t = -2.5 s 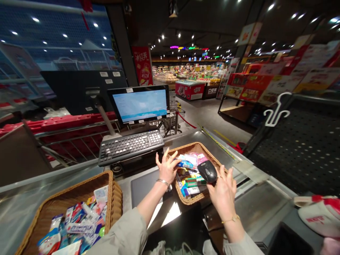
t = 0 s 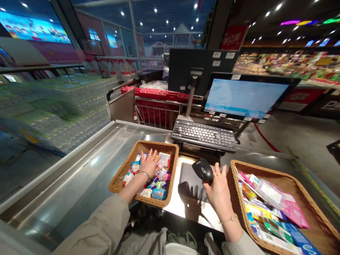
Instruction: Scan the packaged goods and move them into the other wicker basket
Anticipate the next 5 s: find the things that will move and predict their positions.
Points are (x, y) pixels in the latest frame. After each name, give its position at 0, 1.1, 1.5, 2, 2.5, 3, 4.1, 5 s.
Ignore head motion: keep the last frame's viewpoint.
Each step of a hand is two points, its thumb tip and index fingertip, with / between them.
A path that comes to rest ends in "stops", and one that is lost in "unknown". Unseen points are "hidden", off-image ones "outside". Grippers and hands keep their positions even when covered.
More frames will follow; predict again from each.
black handheld barcode scanner: (203, 170) (205, 170) (205, 170) (205, 172) (209, 174) (208, 174) (198, 175) (199, 175)
pink candy tube: hidden (163, 164) (160, 170) (156, 169) (161, 160) (166, 162) (171, 165) (172, 165)
left hand: (161, 167)/(161, 157) (170, 177)/(171, 175) (162, 174)/(160, 170) (156, 171)/(157, 169) (154, 160)/(157, 158) (156, 161)/(161, 159) (162, 168)/(166, 161) (164, 168)/(165, 162)
right hand: (208, 181)/(208, 167) (210, 180)/(210, 167) (210, 180)/(210, 167) (211, 183)/(211, 168) (215, 186)/(215, 170) (215, 185)/(214, 169) (205, 188)/(201, 177) (206, 188)/(202, 177)

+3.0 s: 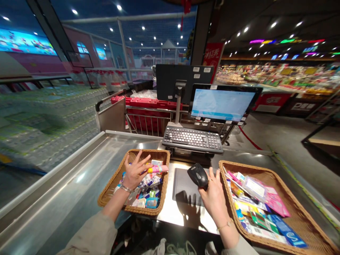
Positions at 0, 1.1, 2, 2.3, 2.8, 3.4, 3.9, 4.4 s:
black handheld barcode scanner: (198, 176) (189, 178) (190, 178) (189, 178) (187, 178) (186, 179) (189, 179) (191, 178)
pink candy tube: (158, 169) (163, 171) (164, 172) (165, 172) (166, 169) (175, 163) (177, 162) (178, 160)
left hand: (148, 169)/(153, 166) (155, 175)/(158, 168) (157, 175)/(157, 169) (156, 175)/(158, 170) (158, 173)/(160, 168) (167, 167)/(167, 163) (169, 166)/(170, 162) (170, 164)/(171, 161)
right hand: (204, 186)/(203, 171) (196, 190)/(192, 180) (196, 190)/(193, 179) (196, 189)/(192, 180) (195, 189)/(191, 182) (195, 190)/(192, 183) (197, 190)/(193, 184) (199, 188)/(196, 173)

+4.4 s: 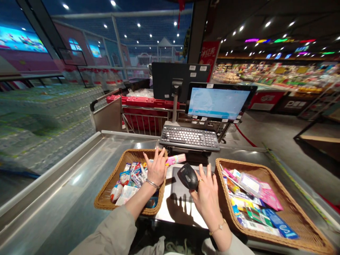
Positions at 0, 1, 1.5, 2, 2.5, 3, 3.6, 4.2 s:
black handheld barcode scanner: (188, 177) (220, 184) (237, 186) (263, 191) (280, 199) (255, 183) (200, 166) (184, 170)
pink candy tube: (175, 159) (204, 161) (220, 162) (235, 169) (252, 182) (238, 185) stops
left hand: (168, 163)/(169, 160) (192, 164)/(194, 160) (208, 163)/(208, 159) (219, 165)/(221, 165) (238, 177)/(242, 177) (222, 172)/(224, 162) (160, 162)/(160, 154) (147, 167)/(149, 159)
right hand: (197, 187)/(194, 172) (229, 198)/(231, 179) (246, 200)/(250, 183) (268, 204)/(279, 191) (283, 210)/(296, 199) (257, 192)/(267, 180) (205, 177)/(206, 162) (188, 177)/(188, 167)

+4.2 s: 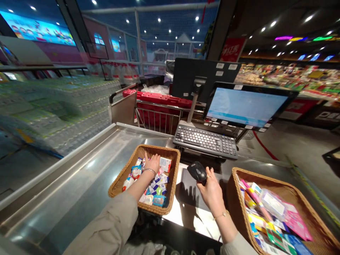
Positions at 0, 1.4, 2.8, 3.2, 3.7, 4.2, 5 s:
black handheld barcode scanner: (198, 173) (199, 176) (197, 176) (199, 175) (203, 174) (204, 174) (207, 175)
small red and white box: (165, 164) (163, 166) (180, 159) (183, 160) (189, 160) (191, 161) (194, 162)
left hand: (159, 164)/(161, 156) (159, 163)/(160, 163) (174, 161)/(171, 163) (177, 162)/(175, 163) (183, 160)/(180, 162) (184, 161)/(181, 163) (188, 160)/(185, 163)
right hand: (202, 182)/(203, 170) (204, 186)/(205, 175) (203, 187)/(201, 176) (204, 186)/(202, 176) (209, 187)/(206, 177) (211, 187)/(208, 180) (214, 189)/(210, 178)

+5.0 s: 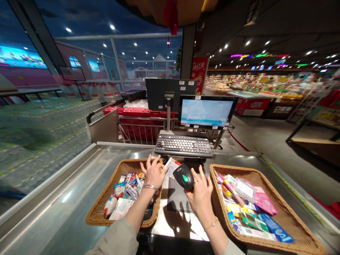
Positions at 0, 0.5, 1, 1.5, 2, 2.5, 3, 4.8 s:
black handheld barcode scanner: (184, 177) (195, 173) (222, 173) (250, 181) (264, 186) (267, 187) (264, 187) hidden
small red and white box: (172, 168) (185, 165) (217, 165) (248, 173) (265, 179) (270, 181) (275, 178) (259, 180)
left hand: (167, 167)/(165, 171) (173, 163)/(171, 167) (192, 162)/(190, 164) (212, 168)/(209, 169) (223, 174)/(220, 176) (229, 178)/(225, 180) (228, 174)/(225, 176) (218, 173)/(216, 176)
right hand: (190, 189)/(187, 180) (200, 183)/(200, 173) (223, 183)/(231, 172) (246, 187)/(261, 183) (261, 194)/(274, 188) (266, 196)/(275, 189) (262, 195)/(272, 188) unknown

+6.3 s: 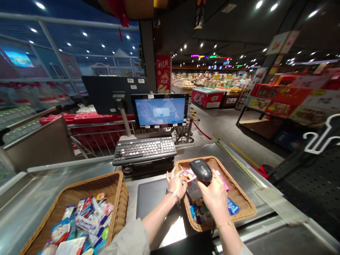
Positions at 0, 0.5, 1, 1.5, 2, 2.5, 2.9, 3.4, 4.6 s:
black handheld barcode scanner: (201, 171) (188, 162) (189, 158) (189, 157) (173, 161) (153, 175) (144, 182) (137, 186) (142, 189)
egg-shaped chocolate candy: (61, 232) (61, 232) (61, 232) (61, 232) (61, 232) (61, 232) (61, 232) (48, 242) (108, 195)
left hand: (186, 183)/(189, 184) (181, 177)/(183, 175) (181, 162)/(178, 158) (180, 163)/(177, 160) (166, 169)/(164, 160) (131, 188)/(127, 177) (93, 208)/(92, 197) (68, 229)/(65, 224) (110, 202)/(105, 188)
right hand: (200, 180)/(203, 172) (186, 169)/(188, 166) (187, 164)/(189, 162) (187, 164)/(189, 161) (171, 168)/(175, 163) (152, 183)/(155, 178) (142, 192)/(146, 186) (136, 195)/(140, 189) (145, 200)/(144, 188)

